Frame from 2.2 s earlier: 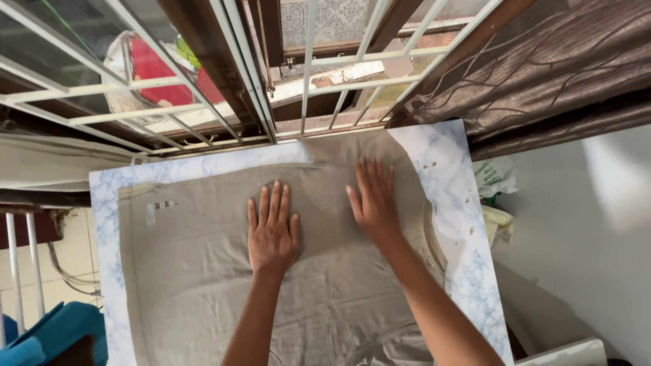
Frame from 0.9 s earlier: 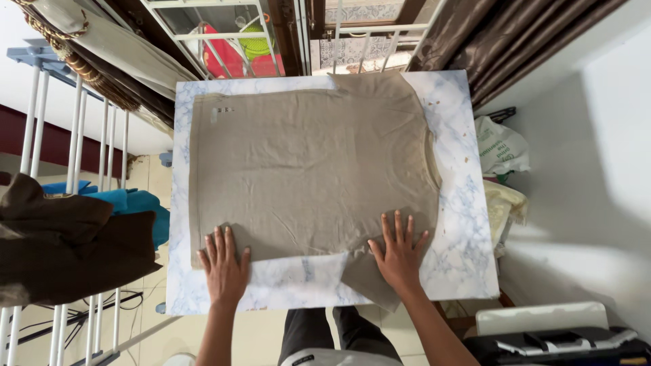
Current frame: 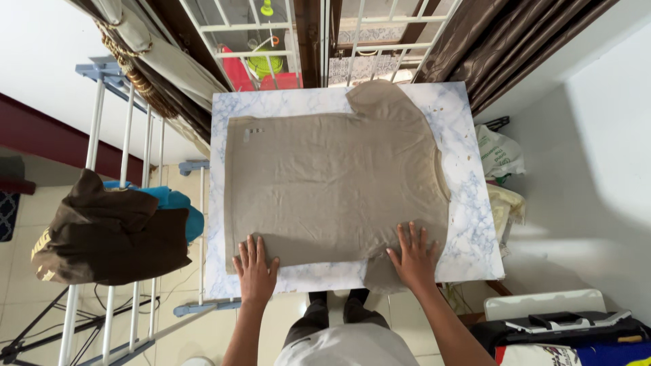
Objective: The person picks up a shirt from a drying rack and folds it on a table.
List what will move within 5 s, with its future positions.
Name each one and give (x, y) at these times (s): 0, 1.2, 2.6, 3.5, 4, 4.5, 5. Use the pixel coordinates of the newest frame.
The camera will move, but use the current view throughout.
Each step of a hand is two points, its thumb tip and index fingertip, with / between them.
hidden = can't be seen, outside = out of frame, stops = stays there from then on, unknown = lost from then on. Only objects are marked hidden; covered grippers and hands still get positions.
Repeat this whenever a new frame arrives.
beige T-shirt: (341, 189) (338, 209) (342, 201) (340, 175) (335, 166) (336, 162) (343, 172)
left hand: (276, 259)/(259, 240) (240, 285)/(245, 274) (244, 281)/(247, 276) (242, 206)/(240, 200) (235, 204)/(227, 196) (240, 199)/(221, 188) (316, 221)/(306, 200)
right hand: (389, 249)/(401, 226) (301, 279)/(302, 272) (430, 275)/(430, 271) (425, 190)/(427, 193) (430, 188)/(430, 186) (429, 175)/(435, 168) (319, 225)/(315, 206)

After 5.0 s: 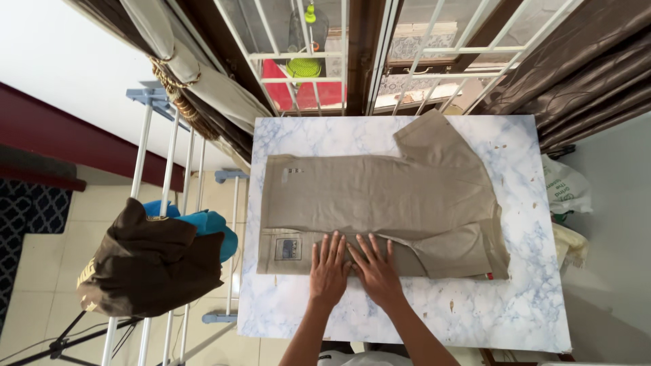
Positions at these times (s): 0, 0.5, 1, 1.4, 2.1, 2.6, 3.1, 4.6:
beige T-shirt: (384, 211) (386, 212) (381, 211) (382, 211) (381, 210) (387, 207) (411, 209) (406, 213)
left hand: (350, 261)/(342, 237) (321, 271)/(282, 233) (339, 264)/(305, 226) (322, 265)/(281, 224) (324, 258)/(301, 231) (395, 269)/(389, 240) (424, 282)/(426, 257) (459, 255)/(457, 237)
right hand: (354, 267)/(351, 245) (355, 266)/(355, 240) (353, 267)/(354, 242) (354, 266)/(355, 242) (352, 267)/(353, 241) (443, 264)/(448, 246) (492, 286)/(500, 260) (494, 230)/(502, 245)

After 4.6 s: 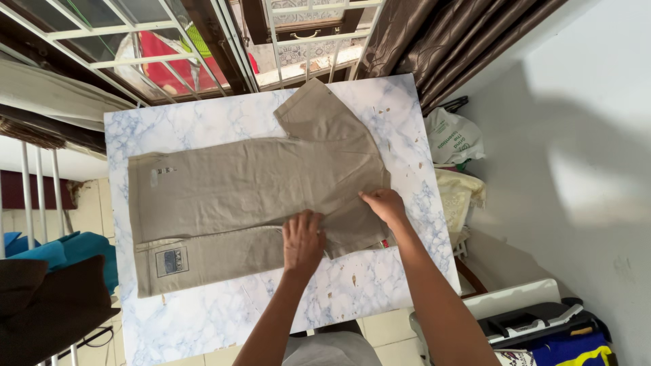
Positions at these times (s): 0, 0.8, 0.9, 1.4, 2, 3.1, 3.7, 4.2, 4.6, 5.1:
beige T-shirt: (267, 201) (265, 203) (265, 203) (264, 202) (264, 200) (255, 202) (267, 205) (266, 212) (265, 214) (259, 216)
left hand: (322, 232)/(317, 214) (305, 237)/(305, 221) (301, 237)/(302, 223) (324, 242)/(333, 225) (336, 244)/(329, 217) (338, 251)/(324, 217) (266, 265)/(248, 241) (226, 289)/(190, 273) (210, 290)/(186, 275) (168, 231)/(157, 205)
right hand: (361, 194)/(372, 207) (365, 202)/(371, 204) (365, 201)/(371, 203) (366, 196)/(370, 197) (339, 231)/(343, 206) (345, 240)/(345, 217) (349, 250)/(352, 225) (345, 257)/(348, 230) (344, 255)/(345, 230) (318, 171)/(311, 144)

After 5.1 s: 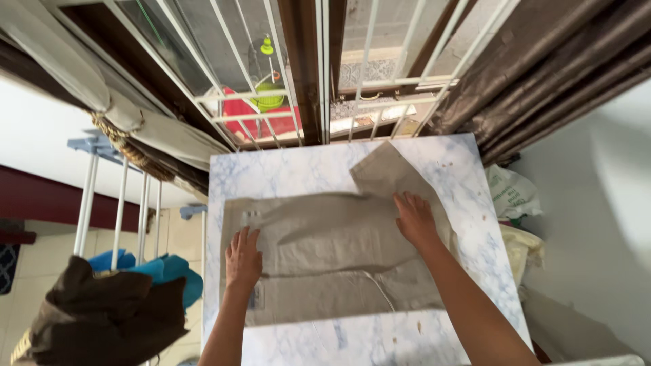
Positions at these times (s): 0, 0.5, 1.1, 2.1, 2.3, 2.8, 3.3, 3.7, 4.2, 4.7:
beige T-shirt: (341, 254) (335, 237) (331, 245) (329, 272) (331, 275) (329, 274) (326, 253) (327, 260) (333, 259) (333, 258)
left hand: (258, 254)/(255, 229) (241, 213)/(257, 186) (250, 210)/(252, 192) (227, 270)/(230, 258) (228, 283)/(232, 271) (229, 277)/(233, 267) (233, 217)/(234, 211) (232, 244)/(239, 234) (237, 263)/(242, 254) (236, 266)/(243, 253)
right hand: (398, 221)/(396, 195) (388, 195)/(373, 150) (389, 199)/(385, 174) (411, 259)/(405, 251) (417, 269)/(404, 257) (410, 256)/(405, 247) (406, 199)/(405, 193) (413, 231)/(409, 222) (418, 251)/(412, 241) (415, 255)/(410, 240)

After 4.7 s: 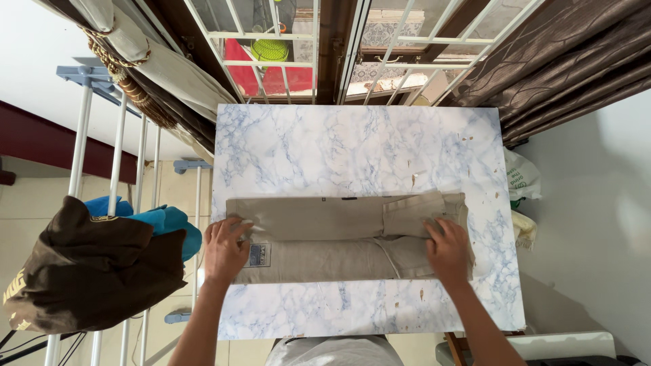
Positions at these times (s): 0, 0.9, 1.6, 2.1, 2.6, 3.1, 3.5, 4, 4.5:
beige T-shirt: (346, 238) (349, 245) (349, 250) (349, 249) (347, 250) (348, 248) (353, 253) (344, 255) (353, 251)
left hand: (242, 240)/(250, 227) (269, 223)/(250, 200) (248, 240)/(240, 220) (252, 230)/(239, 209) (321, 234)/(314, 209) (264, 224)/(241, 206) (360, 242)/(368, 215) (385, 238)/(388, 219) (394, 231)/(391, 214)
right hand: (431, 239)/(427, 224) (342, 236)/(351, 209) (341, 238)/(350, 211) (340, 238)/(349, 212) (340, 238)/(349, 213) (341, 239)/(350, 213) (374, 234)/(374, 218) (467, 224)/(468, 232) (450, 234)/(452, 229)

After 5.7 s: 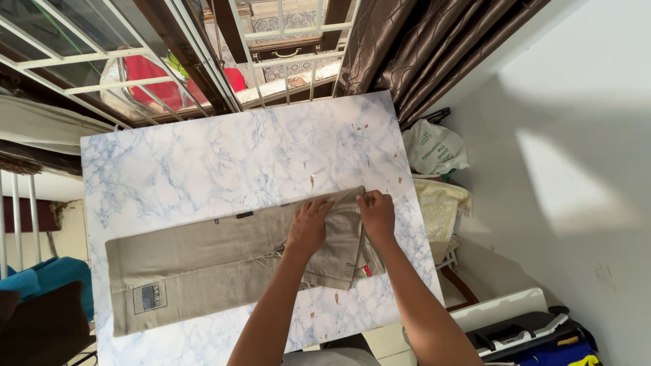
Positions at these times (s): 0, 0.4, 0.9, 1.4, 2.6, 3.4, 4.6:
left hand: (319, 223)/(332, 201) (321, 223)/(334, 200) (321, 224)/(330, 201) (293, 231)/(286, 209) (340, 243)/(353, 226) (291, 278)/(279, 266) (298, 225)/(292, 223)
right hand: (358, 197)/(365, 200) (362, 195)/(364, 195) (347, 213)/(349, 190) (340, 222)/(342, 196) (346, 294)/(349, 291) (343, 302)/(339, 291) (348, 206)/(351, 203)

